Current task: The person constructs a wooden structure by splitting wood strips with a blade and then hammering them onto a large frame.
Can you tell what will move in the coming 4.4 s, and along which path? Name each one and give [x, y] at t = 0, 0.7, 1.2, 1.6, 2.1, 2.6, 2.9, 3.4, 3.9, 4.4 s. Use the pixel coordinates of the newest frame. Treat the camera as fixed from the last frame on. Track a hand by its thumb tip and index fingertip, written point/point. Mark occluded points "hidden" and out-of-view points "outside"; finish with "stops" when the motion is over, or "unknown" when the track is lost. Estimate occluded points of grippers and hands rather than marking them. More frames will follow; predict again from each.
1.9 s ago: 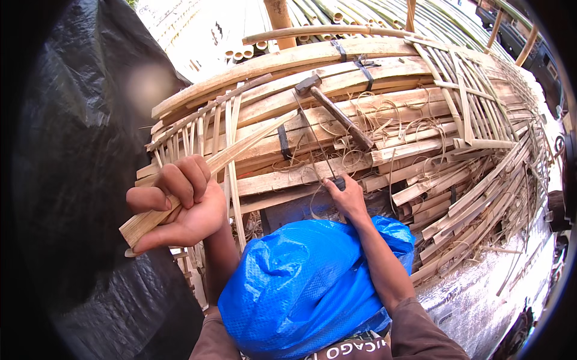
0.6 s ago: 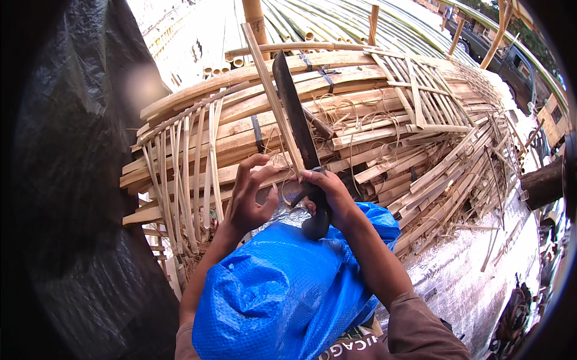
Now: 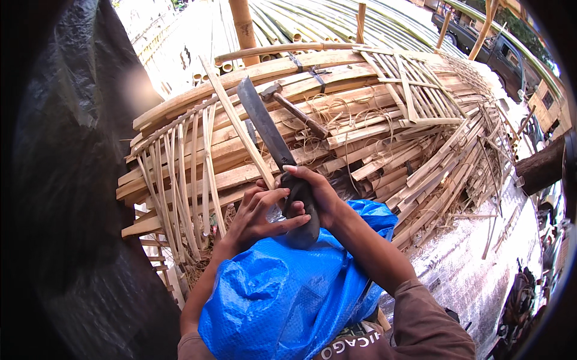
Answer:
machete with black handle: [278, 148] [304, 150] [302, 154] [284, 145] [200, 177] [205, 172] [220, 162] [225, 159] [246, 152] [236, 152]
pointed bamboo strip: [242, 130] [217, 155] [185, 134] [186, 141] [208, 165] [203, 162] [198, 165] [198, 166] [198, 162] [199, 146]
left hand: [286, 223]/[307, 220] [236, 177]/[240, 173] [152, 142]/[135, 125] [107, 161]/[138, 147] [148, 247]/[164, 202] [140, 241]/[158, 196] [138, 239]/[154, 196] [137, 240]/[155, 197] [135, 234]/[153, 189] [130, 208]/[162, 161]
right hand: [291, 165]/[284, 185] [310, 169]/[302, 181] [307, 184]/[302, 193] [281, 193]/[291, 191] [249, 226]/[254, 210] [254, 213]/[261, 201] [260, 205]/[267, 194] [264, 198]/[271, 190] [273, 190]/[281, 183] [271, 192]/[277, 183]

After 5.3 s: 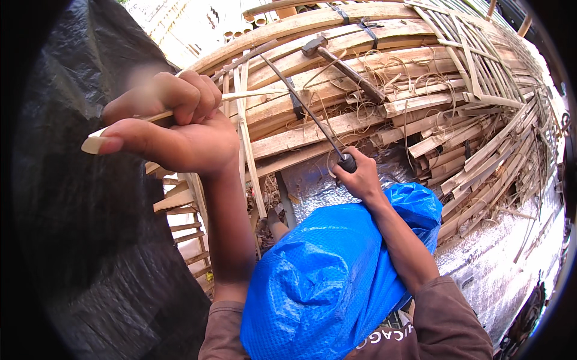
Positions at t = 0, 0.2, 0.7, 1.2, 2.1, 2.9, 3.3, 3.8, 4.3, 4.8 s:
machete with black handle: [316, 120] [303, 119] [315, 125] [318, 128] [300, 119] [231, 117] [263, 113] [292, 119] [252, 115] [302, 112]
pointed bamboo strip: [227, 96] [225, 98] [217, 94] [211, 98] [198, 106] [214, 115] [205, 108] [190, 116] [195, 123] [193, 118]
left hand: [92, 165]/[157, 103] [91, 163]/[155, 108] [84, 140]/[149, 103] [85, 146]/[143, 101] [88, 148]/[132, 138] [101, 178]/[134, 136] [91, 149]/[139, 134] [92, 149]/[131, 142] [97, 172]/[140, 154] [88, 170]/[136, 155]
right hand: [332, 165]/[340, 161] [330, 168]/[338, 161] [336, 168]/[344, 165] [338, 172]/[346, 167] [319, 167]/[329, 162] [288, 175]/[299, 164] [305, 166]/[315, 161] [321, 165]/[333, 162] [297, 167]/[309, 158] [326, 155]/[336, 152]

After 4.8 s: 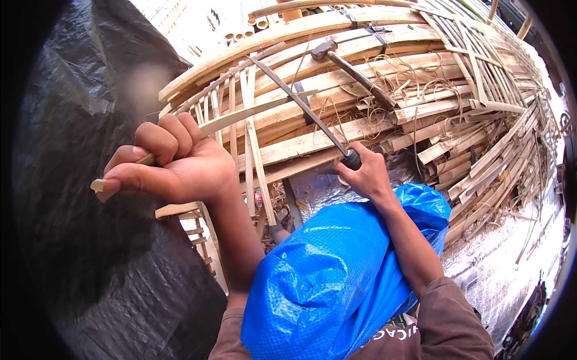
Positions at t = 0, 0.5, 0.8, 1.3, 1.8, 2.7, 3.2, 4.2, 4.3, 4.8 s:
machete with black handle: [315, 118] [333, 121] [315, 122] [327, 121] [341, 129] [339, 124] [248, 98] [312, 111] [306, 111] [341, 134]
pointed bamboo strip: [215, 125] [219, 124] [219, 115] [213, 81] [208, 74] [208, 69] [229, 83] [233, 98] [239, 98] [230, 91]
left hand: [92, 184]/[147, 165] [99, 184]/[150, 159] [89, 158]/[142, 149] [84, 77]/[128, 90] [94, 58]/[116, 76] [99, 58]/[114, 54] [85, 118]/[141, 72] [83, 165]/[122, 92] [87, 167]/[135, 96] [79, 143]/[130, 85]
right hand: [339, 163]/[349, 159] [348, 158]/[358, 158] [340, 167]/[350, 164] [349, 165]/[357, 164] [353, 165]/[364, 166] [351, 165]/[360, 164] [289, 181]/[301, 170] [333, 158]/[341, 157] [331, 161]/[339, 158] [348, 165]/[355, 167]

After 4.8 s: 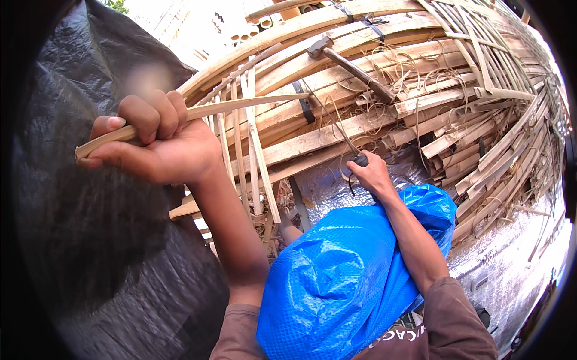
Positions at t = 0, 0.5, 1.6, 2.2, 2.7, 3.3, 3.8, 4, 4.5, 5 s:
machete with black handle: [341, 130] [259, 124] [327, 127] [320, 127] [315, 125] [322, 128] [331, 131] [320, 133] [329, 132] [301, 137]
pointed bamboo strip: [202, 111] [197, 113] [189, 127] [189, 130] [195, 130] [196, 135] [195, 137] [195, 138] [198, 142] [203, 147]
left hand: [86, 169]/[119, 118] [81, 164]/[116, 123] [88, 179]/[118, 153] [89, 181]/[120, 159] [88, 182]/[121, 163] [91, 189]/[123, 166] unknown
right hand: [350, 162]/[358, 163] [313, 180]/[321, 169] [342, 168]/[350, 164] [335, 171]/[344, 168] [333, 171]/[342, 169] [338, 169]/[348, 168] [343, 168]/[353, 168] [340, 172]/[351, 169] [344, 170]/[353, 169] [333, 182]/[341, 171]

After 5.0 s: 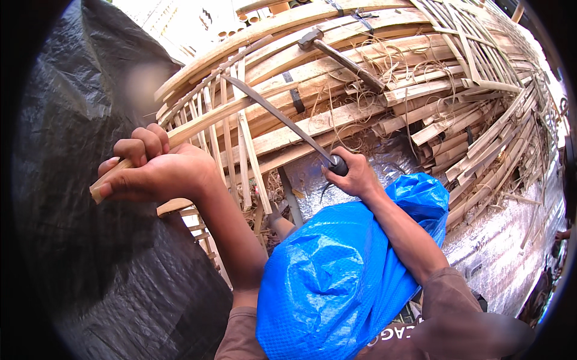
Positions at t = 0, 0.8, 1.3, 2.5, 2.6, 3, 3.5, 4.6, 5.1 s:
machete with black handle: [292, 126] [300, 127] [314, 127] [310, 128] [297, 130] [308, 129] [301, 129] [326, 125] [319, 124]
left hand: [88, 196]/[124, 168] [92, 206]/[126, 181] [93, 203]/[125, 180] [95, 199]/[123, 180] [96, 201]/[123, 181] [98, 203]/[125, 184] [97, 201]/[124, 183] [94, 198]/[123, 179] [96, 207]/[125, 182]
right hand: [324, 170]/[332, 160] [331, 167]/[339, 163] [335, 166]/[343, 163] [333, 168]/[342, 163] [330, 170]/[339, 165] [332, 169]/[342, 164] [330, 171]/[341, 166] [339, 160]/[348, 159] [336, 160]/[346, 159]

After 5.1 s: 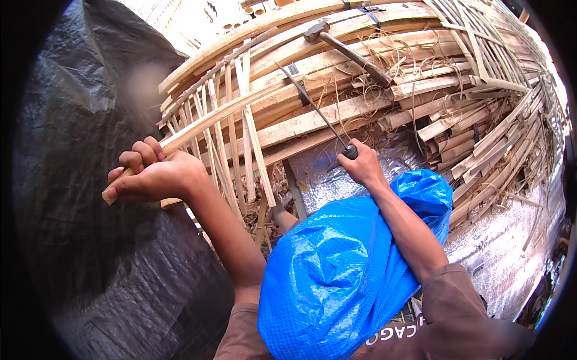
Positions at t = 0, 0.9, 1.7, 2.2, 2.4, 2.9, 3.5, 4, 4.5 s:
machete with black handle: [324, 118] [323, 116] [286, 131] [268, 148] [298, 120] [317, 117] [314, 119] [300, 130] [289, 140]
pointed bamboo strip: [201, 125] [199, 129] [198, 137] [193, 141] [197, 134] [204, 128] [209, 130] [208, 132] [205, 141]
left hand: [98, 202]/[128, 175] [94, 212]/[131, 172] [98, 211]/[136, 183] [97, 212]/[136, 182] [98, 209]/[136, 181] [93, 215]/[133, 178] [94, 220]/[136, 179] [93, 222]/[140, 181] [103, 230]/[143, 190]
right hand: [340, 154]/[350, 153] [339, 157]/[348, 156] [324, 170]/[333, 161] [322, 176]/[329, 167] [328, 164]/[335, 158] [335, 159]/[343, 155] [337, 161]/[344, 158] [337, 167]/[343, 162] [334, 174]/[341, 165]

